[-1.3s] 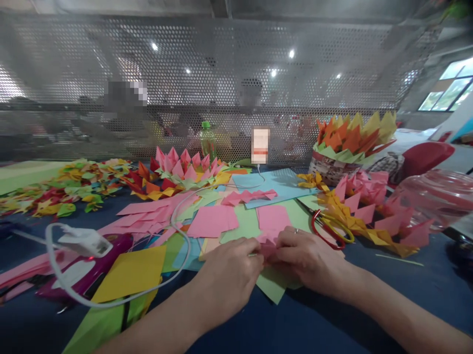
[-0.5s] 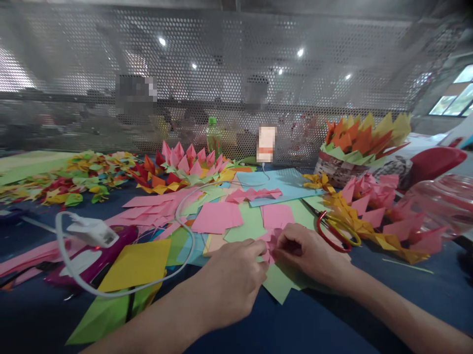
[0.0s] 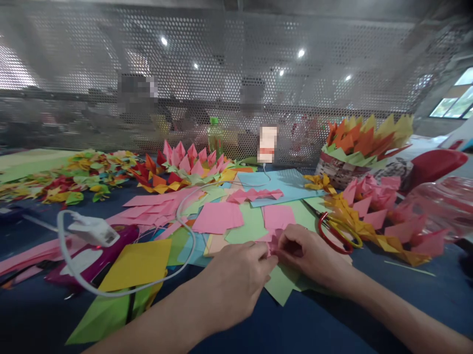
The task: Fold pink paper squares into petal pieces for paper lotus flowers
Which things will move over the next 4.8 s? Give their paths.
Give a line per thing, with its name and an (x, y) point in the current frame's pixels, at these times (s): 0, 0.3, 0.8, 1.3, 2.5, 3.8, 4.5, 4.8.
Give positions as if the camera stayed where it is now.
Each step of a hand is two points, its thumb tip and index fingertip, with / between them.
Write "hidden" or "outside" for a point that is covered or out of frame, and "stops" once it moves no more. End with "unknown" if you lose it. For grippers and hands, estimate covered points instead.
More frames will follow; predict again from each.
pink folded paper petal: (272, 246) (271, 246) (270, 247) (271, 247) (283, 243) (275, 245) stops
left hand: (268, 276)/(275, 272) (272, 279)/(272, 277) (272, 284)/(264, 288) (272, 285)/(262, 288) (271, 265)/(269, 272) (269, 275)/(276, 274) (272, 272)/(279, 266) (275, 281)/(281, 268)
right hand: (279, 250)/(284, 253) (279, 249)/(283, 251) (285, 248)/(284, 247) (286, 250)/(282, 244) (296, 237)/(286, 239) (281, 249)/(288, 253) (282, 250)/(288, 252) (285, 250)/(288, 252)

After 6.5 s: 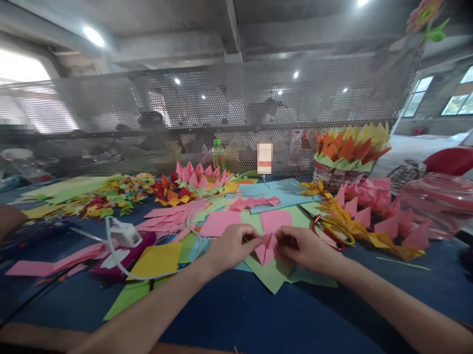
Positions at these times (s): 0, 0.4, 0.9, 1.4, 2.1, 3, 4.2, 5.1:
left hand: (266, 241)/(260, 248) (271, 245)/(258, 251) (273, 256)/(265, 255) (259, 244)/(265, 234) (262, 254)/(272, 258) (253, 272)/(269, 261) (247, 271)/(270, 257) (245, 278)/(268, 266)
right hand: (286, 248)/(280, 248) (272, 247)/(275, 250) (271, 242)/(276, 246) (280, 245)/(274, 227) (277, 252)/(271, 251) (279, 251)/(273, 254) (281, 254)/(272, 265) (292, 259)/(275, 268)

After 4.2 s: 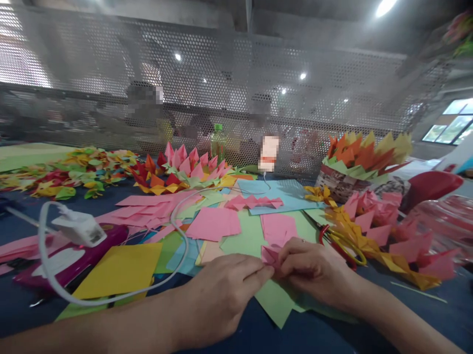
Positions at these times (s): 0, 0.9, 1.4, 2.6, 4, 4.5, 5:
left hand: (246, 293)/(275, 275) (241, 300)/(270, 285) (240, 300)/(261, 293) (239, 299)/(271, 283) (242, 298)/(275, 289) (241, 303)/(272, 293) (243, 308)/(270, 295)
right hand: (288, 272)/(277, 285) (300, 279)/(279, 289) (304, 275)/(293, 289) (286, 273)/(277, 282) (295, 279)/(285, 290) (302, 283)/(291, 293) (297, 280)/(296, 293)

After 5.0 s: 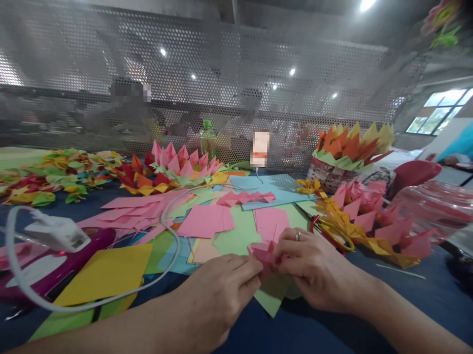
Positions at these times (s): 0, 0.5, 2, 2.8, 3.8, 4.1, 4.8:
pink folded paper petal: (265, 257) (268, 260) (269, 256) (269, 259) (269, 258) (271, 259) (276, 266)
left hand: (237, 301)/(263, 286) (235, 299)/(267, 283) (236, 297)/(272, 276) (237, 295)/(265, 285) (241, 296)/(266, 289) (240, 296)/(265, 284) (238, 293)/(268, 277)
right hand: (289, 270)/(288, 282) (294, 256)/(270, 256) (284, 268)/(276, 272) (294, 274)/(286, 285) (295, 276)/(295, 289) (295, 276)/(299, 290) (295, 259)/(278, 267)

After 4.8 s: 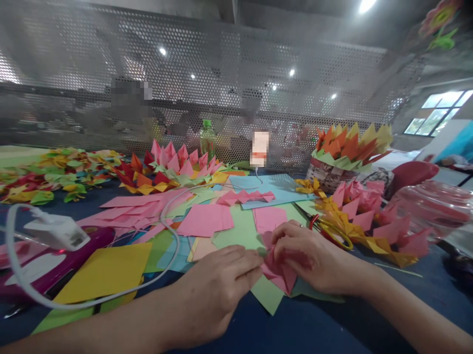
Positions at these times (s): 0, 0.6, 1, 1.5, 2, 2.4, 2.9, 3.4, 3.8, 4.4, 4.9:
pink folded paper petal: (275, 265) (275, 264) (268, 256) (264, 253) (266, 254) (265, 256) (266, 256) (267, 257) (266, 257) (266, 259) (272, 253)
left hand: (237, 291)/(268, 275) (234, 291)/(268, 270) (235, 298)/(272, 268) (233, 299)/(271, 277) (233, 298)/(271, 276) (232, 300)/(271, 285) (231, 299)/(265, 287) (232, 297)/(261, 289) (233, 297)/(262, 289) (235, 299)/(265, 288) (240, 297)/(272, 282)
right hand: (294, 257)/(277, 265) (296, 276)/(292, 276) (282, 269)/(275, 272) (280, 266)/(270, 274) (283, 266)/(272, 277) (289, 268)/(274, 280) (295, 272)/(282, 285) (288, 271)/(290, 285) (291, 266)/(292, 281) (285, 282)/(278, 285) (297, 246)/(271, 238)

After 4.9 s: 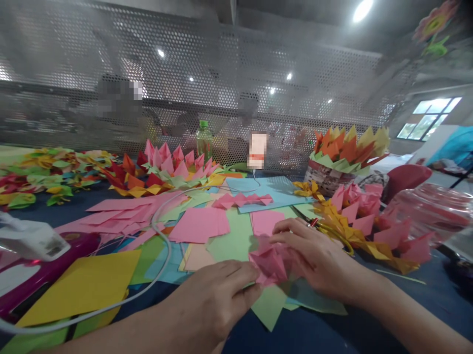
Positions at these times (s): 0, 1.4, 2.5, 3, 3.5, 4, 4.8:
pink folded paper petal: (271, 262) (256, 281) (256, 267) (253, 261) (253, 263) (258, 270) (257, 271)
left hand: (235, 311)/(270, 294) (254, 298)/(258, 275) (247, 278)/(256, 282) (245, 259)/(238, 269) (254, 262)/(247, 267) (260, 268)/(255, 275) (263, 273)/(259, 286)
right hand: (297, 253)/(269, 245) (269, 277)/(268, 283) (268, 274)/(261, 284) (258, 263)/(264, 263) (257, 267)/(262, 265) (259, 268)/(265, 280) (262, 267)/(264, 279)

